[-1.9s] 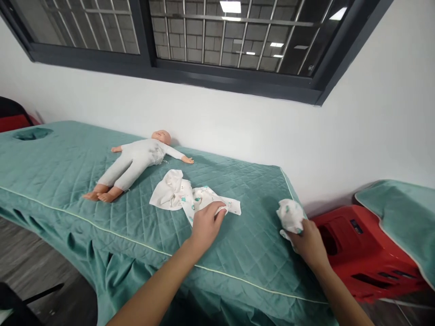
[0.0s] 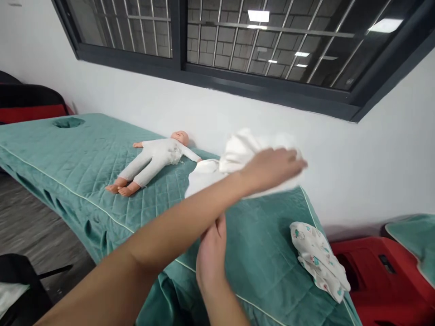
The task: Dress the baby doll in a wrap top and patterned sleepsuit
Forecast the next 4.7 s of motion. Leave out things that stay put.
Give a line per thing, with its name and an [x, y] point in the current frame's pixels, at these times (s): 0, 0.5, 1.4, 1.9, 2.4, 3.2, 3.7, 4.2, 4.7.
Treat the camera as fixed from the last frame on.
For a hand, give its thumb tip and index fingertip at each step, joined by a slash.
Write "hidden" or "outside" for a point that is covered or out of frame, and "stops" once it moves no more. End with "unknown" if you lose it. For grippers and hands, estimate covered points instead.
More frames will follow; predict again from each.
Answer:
white printed wrap top: [235, 161] [245, 206] [248, 177] [229, 184] [235, 184] [231, 213] [234, 207] [237, 207] [233, 201]
left hand: [286, 169]/[294, 169] [235, 193]/[241, 188] [221, 148]/[227, 147] [220, 143]/[227, 140] [194, 157]/[196, 160] [221, 193]/[223, 187] [219, 187]/[219, 177] [217, 189]/[214, 185] [224, 177]/[220, 176]
right hand: [212, 211]/[208, 210] [242, 215]/[238, 208] [288, 167]/[279, 162] [259, 179]/[258, 184] [290, 178]/[286, 181] [239, 197]/[244, 201] [251, 194]/[264, 190] [252, 203]/[271, 198] [249, 191]/[254, 182]

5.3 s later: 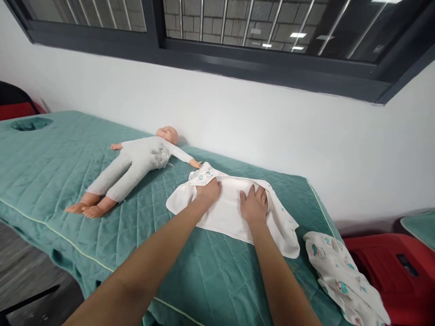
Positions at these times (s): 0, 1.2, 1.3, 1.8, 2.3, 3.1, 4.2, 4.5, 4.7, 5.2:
white printed wrap top: [232, 206] [230, 206] [232, 208] [233, 209] [231, 209] [239, 211] [247, 209] [247, 210] [246, 210] [241, 209]
left hand: [220, 180]/[215, 176] [227, 185]/[229, 181] [227, 184]/[230, 179] [228, 182]/[228, 179] [185, 177]/[185, 174] [176, 166]/[178, 164] [207, 214]/[208, 215] [215, 223]/[217, 223] [207, 211]/[208, 216] [188, 209]/[189, 200]
right hand: [244, 191]/[254, 185] [238, 186]/[241, 185] [240, 185]/[243, 182] [234, 185]/[234, 179] [225, 185]/[225, 181] [218, 179]/[220, 173] [230, 180]/[232, 172] [230, 184]/[229, 176] [228, 181]/[229, 177] [217, 182]/[215, 178]

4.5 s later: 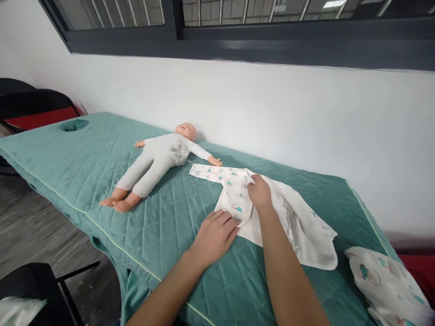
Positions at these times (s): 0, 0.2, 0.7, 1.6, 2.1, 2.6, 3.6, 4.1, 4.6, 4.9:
baby doll: [164, 152] [164, 152] [164, 152] [164, 152] [164, 152] [164, 152] [164, 152] [164, 152] [167, 151] [168, 143]
white printed wrap top: [270, 213] [269, 212] [263, 211] [255, 208] [254, 207] [249, 203] stops
left hand: [237, 227]/[239, 227] [228, 214]/[229, 219] [208, 210]/[210, 201] [221, 215]/[227, 211] [232, 227]/[238, 222] [288, 252]/[289, 252] [269, 239]/[273, 244] [172, 182]/[179, 179] [149, 146]/[157, 154] [146, 141]/[155, 147]
right hand: [251, 184]/[250, 176] [250, 181]/[250, 176] [238, 182]/[235, 177] [317, 210]/[319, 217] [319, 204]/[331, 208] [329, 202]/[333, 199] [271, 215]/[267, 202] [211, 160]/[212, 156] [178, 131]/[181, 131] [174, 120]/[180, 120]

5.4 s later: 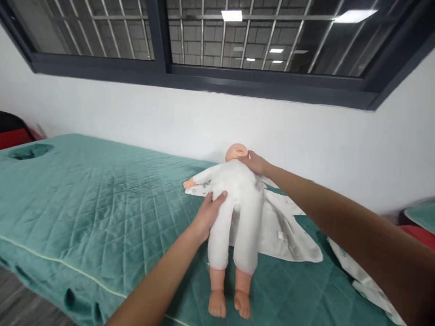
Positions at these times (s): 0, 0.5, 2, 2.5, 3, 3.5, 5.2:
baby doll: [236, 188] [257, 200] [281, 213] [278, 211] [277, 211] [275, 212] [252, 203]
white printed wrap top: [275, 225] [275, 225] [247, 223] [245, 225] [245, 222] [242, 222] [251, 201]
left hand: [226, 190]/[225, 189] [240, 200]/[236, 197] [214, 191]/[216, 193] [221, 193]/[222, 190] [220, 191]/[217, 187] [225, 191]/[224, 191] [247, 214]/[251, 210]

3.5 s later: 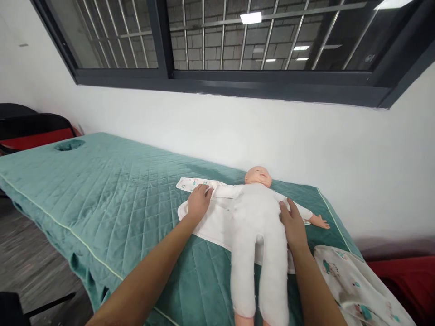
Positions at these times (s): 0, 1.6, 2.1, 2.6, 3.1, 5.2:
baby doll: [258, 215] [235, 203] [235, 202] [232, 197] [230, 195] hidden
white printed wrap top: [221, 220] [223, 198] [226, 196] [222, 196] [253, 231] [250, 208]
left hand: [210, 189]/[210, 189] [215, 209]/[222, 207] [227, 204]/[226, 214] [277, 207]/[279, 206] [269, 198]/[276, 197] unknown
right hand: [282, 202]/[288, 198] [251, 200]/[259, 194] [251, 200]/[263, 193] [249, 215]/[246, 201] [255, 209]/[249, 206] [251, 204]/[254, 189]

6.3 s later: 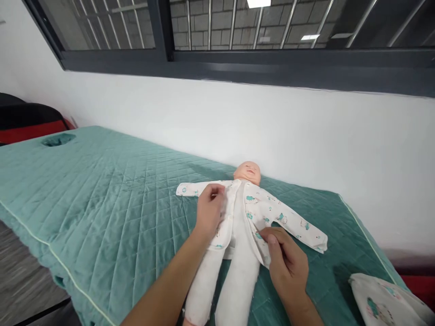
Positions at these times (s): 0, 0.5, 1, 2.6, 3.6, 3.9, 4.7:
baby doll: [239, 216] [239, 216] [239, 216] [239, 217] [243, 204] stops
white printed wrap top: [245, 213] [238, 217] [240, 216] [239, 218] [243, 204] stops
right hand: [270, 235]/[260, 236] [273, 231]/[265, 238] [270, 266]/[272, 249] [274, 219]/[268, 214] [276, 206]/[275, 208] [281, 209]/[279, 209] [258, 249]/[257, 236]

